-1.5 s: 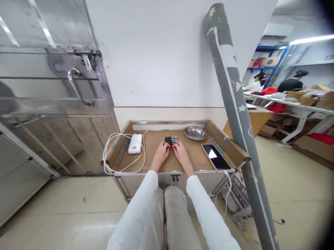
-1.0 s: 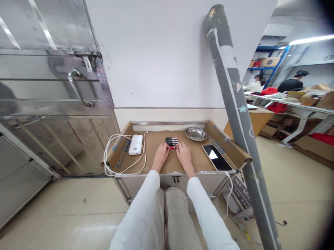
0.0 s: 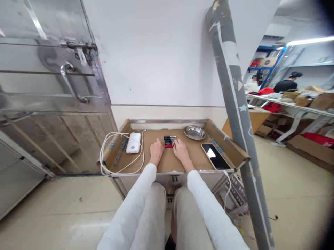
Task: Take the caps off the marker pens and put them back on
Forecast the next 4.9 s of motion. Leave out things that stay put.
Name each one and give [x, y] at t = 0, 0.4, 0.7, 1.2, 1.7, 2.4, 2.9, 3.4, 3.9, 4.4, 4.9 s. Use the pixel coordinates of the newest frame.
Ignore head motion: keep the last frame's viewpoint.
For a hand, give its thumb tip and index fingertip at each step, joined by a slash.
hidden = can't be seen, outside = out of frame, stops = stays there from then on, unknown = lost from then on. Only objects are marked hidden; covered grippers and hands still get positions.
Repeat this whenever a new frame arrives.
left hand: [159, 144]/[159, 143] [160, 141]/[159, 142] [161, 143]/[160, 143] [167, 148]/[169, 148] [168, 147]/[169, 147] [167, 142]/[168, 139] [168, 143]/[169, 142] [169, 145]/[171, 144] [170, 145]/[171, 143] [169, 146]/[171, 141] [172, 148]/[171, 148]

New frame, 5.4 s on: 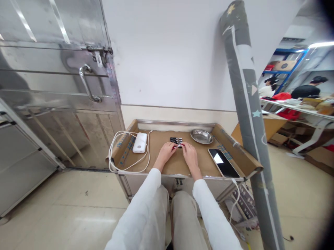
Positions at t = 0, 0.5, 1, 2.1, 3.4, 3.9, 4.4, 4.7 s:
red marker pen: [178, 146] [177, 146] [164, 143] stops
black marker pen: [177, 145] [177, 145] [177, 145] [176, 145] [172, 143] [161, 146] stops
left hand: [177, 148]/[177, 147] [176, 147]/[176, 146] [166, 144]/[165, 144] [174, 149]/[175, 149] [173, 145]/[173, 145] [164, 146]/[166, 145] [167, 145]/[170, 144] [167, 145]/[169, 144]
right hand: [183, 146]/[181, 145] [182, 147]/[179, 142] [184, 149]/[179, 147] [180, 149]/[178, 150] [178, 151]/[174, 140] [178, 149]/[175, 144] [183, 148]/[180, 144] [183, 148]/[180, 145]

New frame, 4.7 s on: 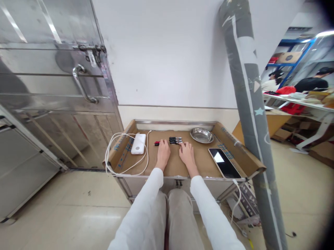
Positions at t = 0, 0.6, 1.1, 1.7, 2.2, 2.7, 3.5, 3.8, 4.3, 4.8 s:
black marker pen: [175, 142] [175, 142] [176, 144] [180, 146] [176, 144] [162, 147] stops
left hand: [167, 145]/[168, 144] [174, 146]/[174, 146] [176, 147]/[176, 147] [180, 151]/[180, 149] [175, 147]/[176, 145] [165, 147]/[166, 145] [173, 144]/[174, 145] [174, 146]/[176, 147] stops

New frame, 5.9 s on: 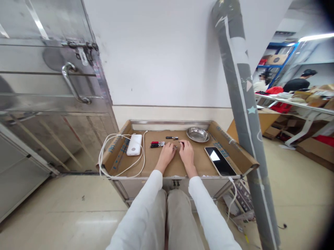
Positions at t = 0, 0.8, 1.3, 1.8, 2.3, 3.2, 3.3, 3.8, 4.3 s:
black marker pen: [176, 145] [157, 147] [156, 148] stops
left hand: [175, 149]/[175, 147] [163, 146]/[162, 145] [162, 149]/[161, 146] [162, 147]/[162, 146] [166, 145]/[165, 143] [165, 148]/[165, 145] [167, 147]/[166, 145] [167, 146]/[168, 145] [169, 144]/[170, 142]
right hand: [182, 144]/[179, 142] [176, 148]/[173, 139] [174, 144]/[172, 141] [175, 144]/[172, 139] [175, 144]/[172, 139] [177, 142]/[175, 139] [178, 142]/[176, 139] [178, 143]/[176, 142] [177, 143]/[176, 144]

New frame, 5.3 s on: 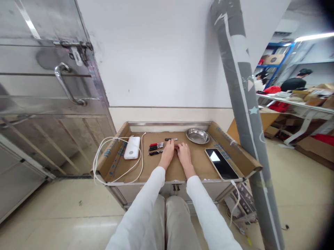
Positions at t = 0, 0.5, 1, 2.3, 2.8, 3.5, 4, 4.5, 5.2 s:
black marker pen: [171, 140] [178, 145] [172, 146] hidden [155, 156] [159, 154] [174, 144] stops
left hand: [171, 146]/[175, 141] [178, 149]/[178, 148] [172, 148]/[172, 146] [170, 155]/[171, 155] [170, 156]/[172, 156] [156, 159]/[155, 154] [174, 147]/[175, 143] [168, 143]/[169, 139] [168, 146]/[170, 142]
right hand: [178, 147]/[176, 148] [185, 144]/[182, 144] [179, 147]/[176, 145] [177, 156]/[177, 149] [178, 155]/[177, 149] [177, 156]/[176, 151] [179, 142]/[175, 146] [177, 142]/[174, 143] [177, 146]/[174, 145]

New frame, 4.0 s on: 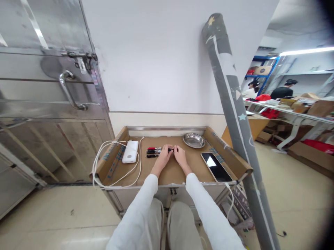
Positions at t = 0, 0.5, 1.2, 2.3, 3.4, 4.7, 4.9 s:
left hand: [171, 151]/[172, 148] [165, 147]/[166, 143] [166, 150]/[168, 146] [167, 154]/[167, 154] [162, 152]/[161, 151] [167, 152]/[165, 151] [168, 153]/[168, 151]
right hand: [176, 147]/[172, 150] [174, 146]/[171, 147] [174, 151]/[171, 149] [173, 155]/[170, 154] [177, 155]/[174, 154] [173, 154]/[168, 152] [174, 155]/[170, 151]

